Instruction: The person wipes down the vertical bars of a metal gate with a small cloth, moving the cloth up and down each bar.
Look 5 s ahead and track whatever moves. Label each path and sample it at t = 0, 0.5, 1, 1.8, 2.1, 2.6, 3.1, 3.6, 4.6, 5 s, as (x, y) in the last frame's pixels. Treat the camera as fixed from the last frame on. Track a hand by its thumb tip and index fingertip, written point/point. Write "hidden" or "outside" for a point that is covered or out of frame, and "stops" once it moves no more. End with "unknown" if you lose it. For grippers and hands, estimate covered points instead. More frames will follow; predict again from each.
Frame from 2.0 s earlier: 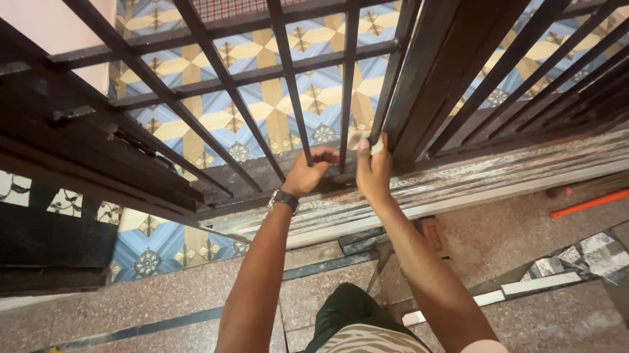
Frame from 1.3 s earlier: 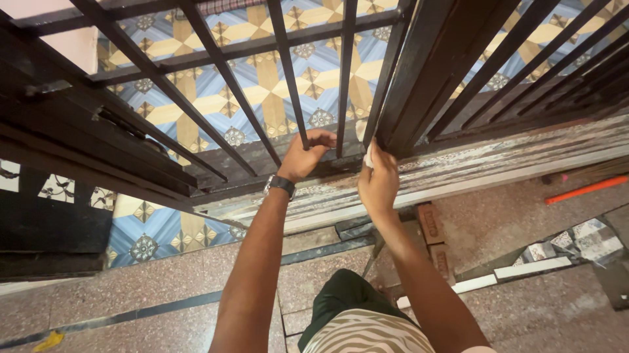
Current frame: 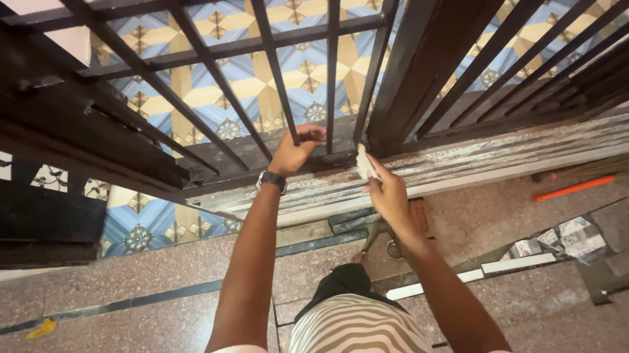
small beige cloth: (366, 165) (364, 146) (364, 149) (360, 181) (348, 193) (344, 200) (338, 200) (339, 194) (339, 203) (336, 201)
left hand: (312, 144)/(323, 133) (311, 146)/(324, 132) (312, 146)/(324, 130) (322, 162)/(295, 139) (341, 198)/(331, 183) (341, 205)/(335, 195) (340, 206)/(340, 201) (345, 207)/(343, 201) (337, 201)/(335, 192) (330, 200)/(337, 193)
right hand: (373, 176)/(369, 150) (367, 167)/(358, 144) (368, 168)/(361, 143) (371, 179)/(370, 177) (363, 188)/(363, 184) (349, 215)/(348, 188) (353, 208)/(345, 197) (354, 201)/(346, 191) (355, 201)/(350, 192) (353, 213)/(339, 201)

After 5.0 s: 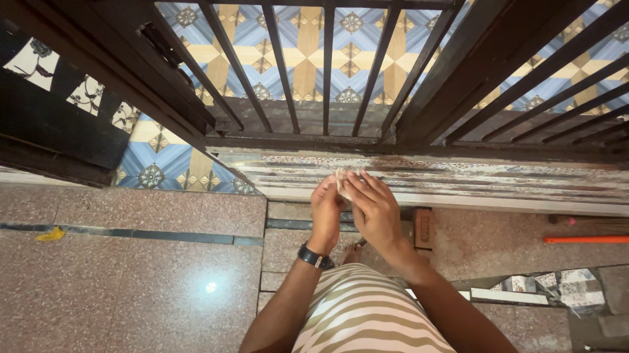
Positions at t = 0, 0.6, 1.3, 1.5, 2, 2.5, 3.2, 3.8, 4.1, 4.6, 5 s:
small beige cloth: (343, 182) (338, 185) (235, 136) (243, 134) (198, 128) (208, 125) (213, 133) (246, 142) (234, 140) (244, 136) (252, 136)
left hand: (337, 180)/(345, 175) (339, 185)/(342, 180) (241, 143)/(239, 131) (243, 148)/(240, 132) (200, 143)/(187, 125) (213, 137)/(207, 113) (215, 135)/(215, 121) (245, 154)/(243, 135) (240, 148)/(235, 130) (247, 147)/(244, 131) (255, 147)/(251, 131)
right hand: (356, 198)/(346, 182) (352, 192)/(354, 184) (342, 104)/(350, 82) (355, 84)/(343, 102) (354, 86)/(346, 110) (355, 89)/(348, 114) (354, 89)/(347, 111) (359, 91)/(352, 109) (358, 90)/(351, 111) stops

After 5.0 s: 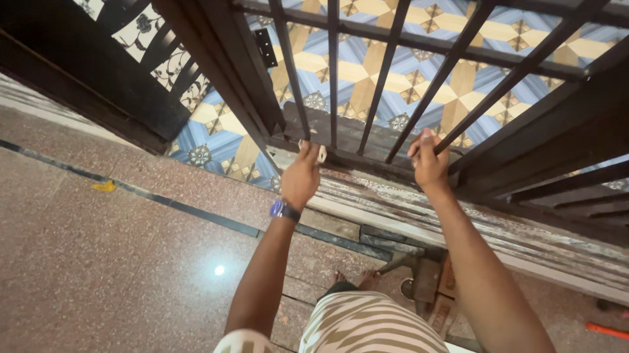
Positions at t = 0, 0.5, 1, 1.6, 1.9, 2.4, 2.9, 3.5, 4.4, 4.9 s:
small beige cloth: (314, 150) (319, 149) (330, 150) (346, 144) (356, 157) (372, 158) (385, 166) (400, 161) (411, 159) (427, 168)
left hand: (314, 162)/(314, 146) (322, 161)/(323, 140) (335, 157)/(333, 142) (352, 160)/(354, 137) (359, 169)/(360, 149) (372, 175)/(377, 151) (385, 180)/(389, 162) (399, 177)/(405, 158) (411, 181)/(414, 170) (417, 188)/(425, 175)
right hand: (428, 131)/(416, 149) (427, 131)/(413, 152) (430, 141)/(410, 151) (435, 150)/(406, 155) (453, 143)/(407, 151) (461, 131)/(415, 125) (458, 134)/(421, 115) (447, 164)/(433, 141) (474, 155)/(448, 156) (474, 154)/(448, 157)

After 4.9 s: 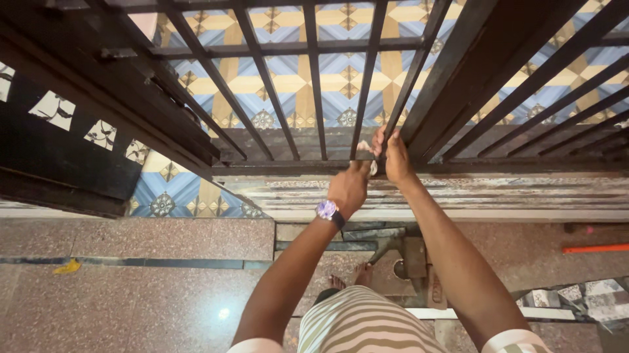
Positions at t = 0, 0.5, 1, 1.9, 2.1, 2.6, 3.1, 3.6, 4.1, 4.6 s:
small beige cloth: (368, 157) (369, 158) (370, 159) (408, 161) (383, 155) (385, 150) (379, 156) (373, 163) (366, 170) (368, 148)
left hand: (364, 178)/(368, 164) (366, 178)/(369, 162) (366, 178)/(369, 164) (348, 162)/(341, 144) (357, 155)/(344, 126) (364, 151)/(368, 141) (361, 150)/(368, 142) (359, 150)/(368, 142) (357, 142)/(360, 125) (349, 139)/(351, 122)
right hand: (398, 134)/(380, 143) (398, 134)/(380, 142) (397, 132)/(378, 139) (409, 174)/(411, 160) (392, 169)/(387, 151) (388, 179)/(384, 150) (389, 174)/(384, 147) (388, 169)/(381, 143) (377, 191)/(367, 167) (369, 171)/(357, 147)

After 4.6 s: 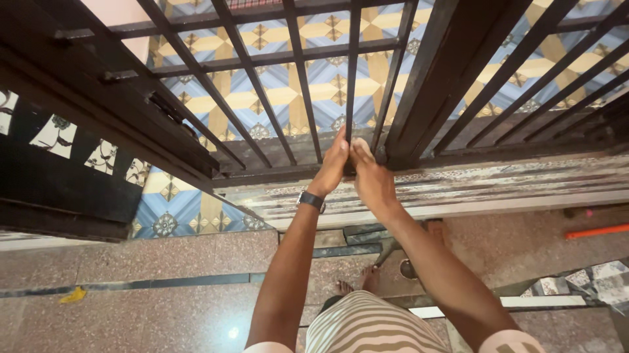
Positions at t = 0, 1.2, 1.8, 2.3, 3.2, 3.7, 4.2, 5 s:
small beige cloth: (362, 148) (377, 179) (383, 159) (375, 154) (395, 101) outside (423, 96) (362, 101)
left hand: (342, 140)/(344, 124) (370, 179)/(358, 168) (348, 162)/(327, 142) (354, 144)/(358, 143) (355, 145)/(360, 143) (353, 144)/(358, 143) (355, 145)/(354, 138) (369, 105)/(362, 98)
right hand: (365, 170)/(351, 148) (397, 180)/(390, 178) (382, 170)/(389, 168) (376, 158)/(376, 147) (386, 122)/(389, 105) (412, 10)/outside (426, 106)/(426, 100) (484, 99)/(497, 76)

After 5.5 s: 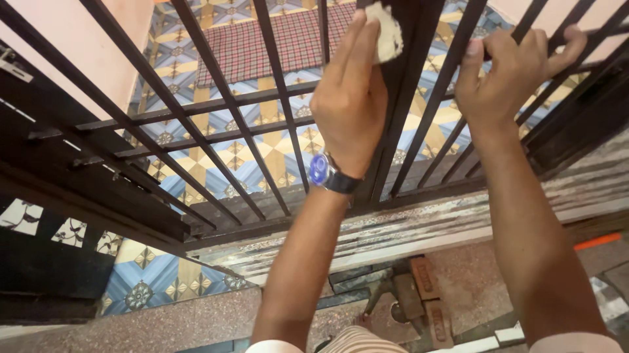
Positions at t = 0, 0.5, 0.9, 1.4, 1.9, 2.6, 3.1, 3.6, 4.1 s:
small beige cloth: (384, 32) (364, 9) (347, 91) (344, 112) (342, 88) (342, 106) (320, 104) (346, 174) (347, 144)
left hand: (364, 55)/(370, 24) (437, 68)/(348, 17) (414, 122)/(343, 74) (403, 142)/(337, 100) (402, 131)/(337, 88) (383, 139)/(334, 105) (365, 158)/(322, 128) (377, 198)/(338, 166) (376, 184)/(340, 137)
right hand: (482, 45)/(485, 63) (476, 51)/(480, 70) (479, 53)/(477, 72) (476, 54)/(474, 71) (465, 58)/(466, 70) (463, 58)/(459, 63) (459, 70)/(458, 60) (470, 65)/(473, 65) (472, 56)/(479, 62)

